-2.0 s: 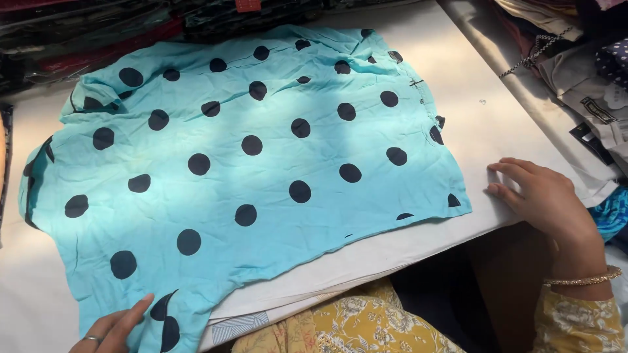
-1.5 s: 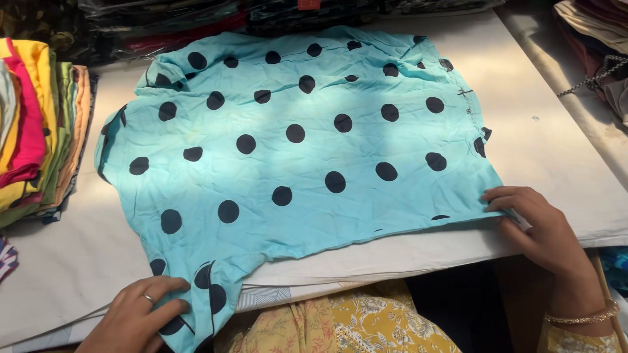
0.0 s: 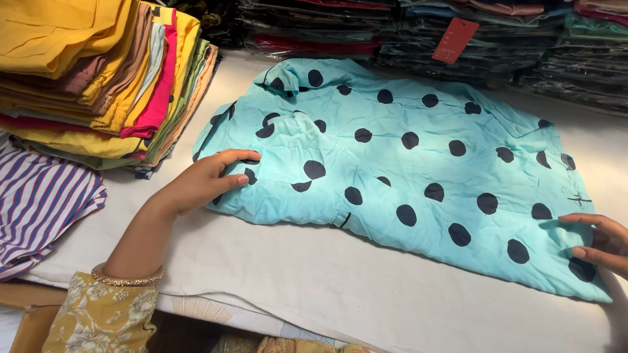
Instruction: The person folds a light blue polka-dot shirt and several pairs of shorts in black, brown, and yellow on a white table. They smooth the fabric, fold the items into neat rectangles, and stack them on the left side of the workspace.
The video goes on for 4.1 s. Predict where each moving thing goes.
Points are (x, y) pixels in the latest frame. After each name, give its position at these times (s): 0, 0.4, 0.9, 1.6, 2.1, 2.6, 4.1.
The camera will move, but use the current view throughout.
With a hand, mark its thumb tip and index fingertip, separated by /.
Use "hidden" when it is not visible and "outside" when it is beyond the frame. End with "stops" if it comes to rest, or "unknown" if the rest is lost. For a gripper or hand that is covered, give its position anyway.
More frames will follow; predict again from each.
light blue polka-dot shirt: (388, 172) (404, 161) (402, 157) (393, 183) (383, 187) (401, 187) (395, 169)
left hand: (248, 184)/(262, 164) (242, 173)/(249, 147) (227, 187)/(236, 181) (215, 147)/(220, 127) (330, 303)/(350, 223) outside (323, 187)/(326, 150)
right hand: (568, 247)/(562, 222) (586, 241)/(576, 235) (577, 259)/(576, 240) (582, 259)/(593, 238) (547, 245)/(556, 224) (320, 142)/(317, 128) (497, 185)/(508, 161)

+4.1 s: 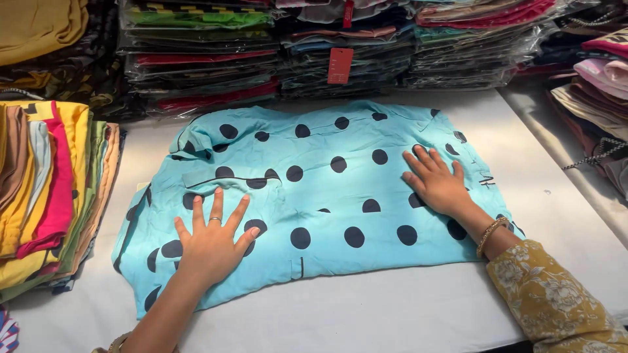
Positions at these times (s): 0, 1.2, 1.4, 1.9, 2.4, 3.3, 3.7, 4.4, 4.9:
light blue polka-dot shirt: (314, 196) (333, 207) (320, 206) (313, 203) (337, 215) (343, 219) (337, 220) (332, 215) (333, 215)
left hand: (257, 234)/(248, 197) (194, 115)/(192, 126) (209, 139)/(188, 137) (189, 123)/(185, 115) (185, 218)/(186, 189) (174, 167)/(161, 150) (164, 182)/(166, 170) (167, 188)/(165, 168) (168, 189)/(167, 171)
right hand: (406, 177)/(407, 153) (411, 137)/(416, 121) (410, 131)/(410, 119) (409, 120)/(403, 116) (480, 150)/(471, 143) (465, 192)/(456, 183) (487, 186)/(474, 178) (492, 205)/(479, 203) (466, 171)/(457, 151)

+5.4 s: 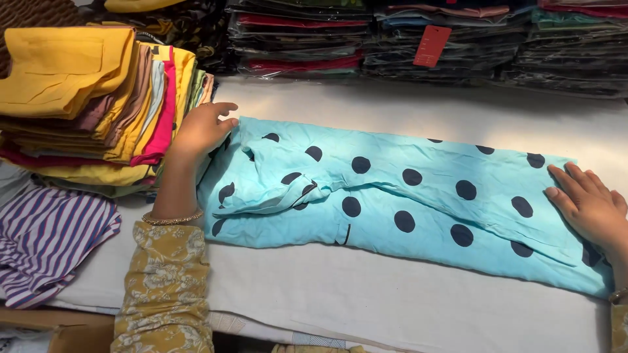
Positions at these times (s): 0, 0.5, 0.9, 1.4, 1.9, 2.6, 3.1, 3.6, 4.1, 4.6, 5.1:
light blue polka-dot shirt: (392, 196) (399, 200) (398, 195) (389, 194) (368, 193) (345, 176) (325, 179) (325, 183) (322, 183) (280, 187) (280, 180)
left hand: (237, 122)/(235, 108) (288, 191)/(304, 172) (292, 181)/(296, 155) (273, 137)/(266, 115) (340, 168)/(346, 152) (580, 267)/(588, 259) (456, 239)/(436, 245) (500, 264)/(540, 250) (496, 231)/(479, 215) (226, 192)/(214, 187) (234, 213)/(224, 206)
right hand: (545, 192)/(552, 169) (552, 198)/(561, 176) (548, 194)/(556, 172) (595, 181)/(609, 163) (586, 169)/(587, 157) (567, 163)/(584, 146) (453, 143)/(449, 129) (517, 168)/(491, 156) (497, 138)/(486, 135) (267, 110)/(266, 101) (246, 117)/(248, 108)

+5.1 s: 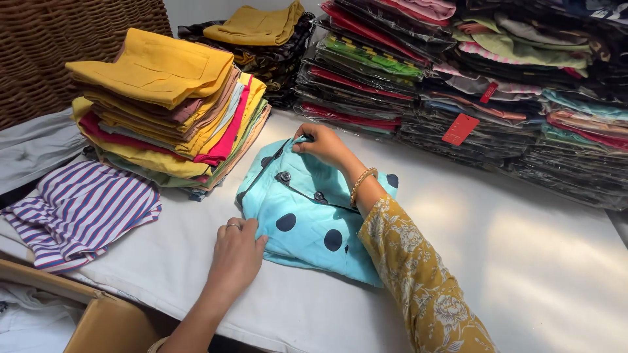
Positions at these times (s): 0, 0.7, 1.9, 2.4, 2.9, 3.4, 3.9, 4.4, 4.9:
light blue polka-dot shirt: (314, 216) (468, 202) (419, 244) (412, 244) (409, 243) (428, 235) (429, 227) (430, 237) (428, 244)
left hand: (265, 239)/(255, 230) (380, 105)/(371, 107) (375, 167)/(372, 165) (374, 169)/(374, 155) (416, 202)/(413, 180) (389, 226)/(392, 208) (388, 267)/(389, 267) (387, 289)/(413, 260) (368, 268)/(385, 253)
right hand: (294, 150)/(297, 142) (620, 170)/(624, 156) (460, 209)/(455, 194) (432, 215)/(435, 192) (434, 211)/(432, 190) (475, 277)/(462, 249) (463, 304)/(470, 299) (476, 308)/(469, 256) (482, 325)/(471, 285)

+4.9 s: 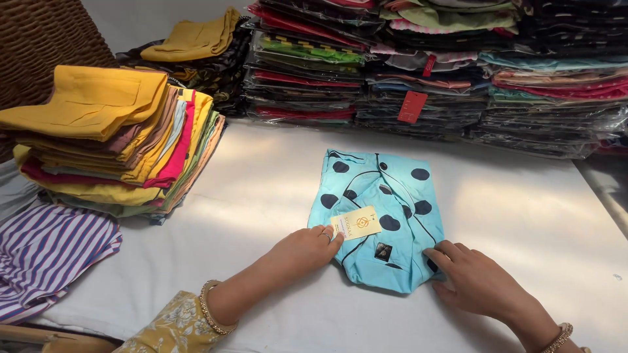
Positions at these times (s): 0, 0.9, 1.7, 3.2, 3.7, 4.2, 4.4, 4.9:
light blue polka-dot shirt: (378, 218) (370, 214) (400, 330) (296, 171) (334, 213) (369, 232) stops
stack of folded yellow and brown shorts: (98, 120) (98, 120) (98, 120) (98, 120) (98, 120) (98, 120) (80, 111) (65, 119)
left hand: (323, 251)/(338, 234) (315, 208)/(324, 201) (275, 170)/(298, 159) (239, 83)/(249, 73) (285, 246)/(290, 241) (241, 168)/(230, 140) (149, 118)/(112, 87) (128, 152)/(82, 101)
right hand: (437, 287)/(426, 251) (453, 231)/(446, 214) (549, 216)/(541, 194) (418, 79)/(413, 69) (423, 262)/(411, 254) (394, 243)/(385, 217) (381, 244)/(376, 218) (380, 244)/(374, 220)

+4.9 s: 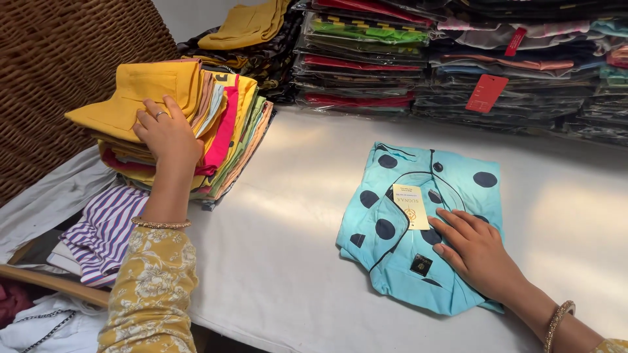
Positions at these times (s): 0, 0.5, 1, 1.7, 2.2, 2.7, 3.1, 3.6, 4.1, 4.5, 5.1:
stack of folded yellow and brown shorts: (152, 108) (156, 100) (172, 111) (168, 111) (164, 76) (378, 155) (389, 155) (390, 169) (387, 160) (355, 142) outside
left hand: (198, 139)/(162, 93) (149, 109)/(138, 106) (175, 118)/(169, 112) (199, 136)/(183, 101) (127, 74)/(106, 63) (342, 142)/(355, 149) (348, 130)/(355, 129) (341, 136)/(357, 148) (328, 137)/(317, 144) (301, 136)/(296, 120) outside
right hand: (437, 249)/(432, 221) (439, 249)/(434, 222) (440, 246)/(435, 219) (439, 247)/(434, 219) (453, 236)/(444, 211) (462, 168)/(411, 174) (451, 164)/(429, 165) (465, 148)/(428, 160) (421, 162)/(429, 136) (401, 122)/(386, 123) (360, 208)/(354, 185)

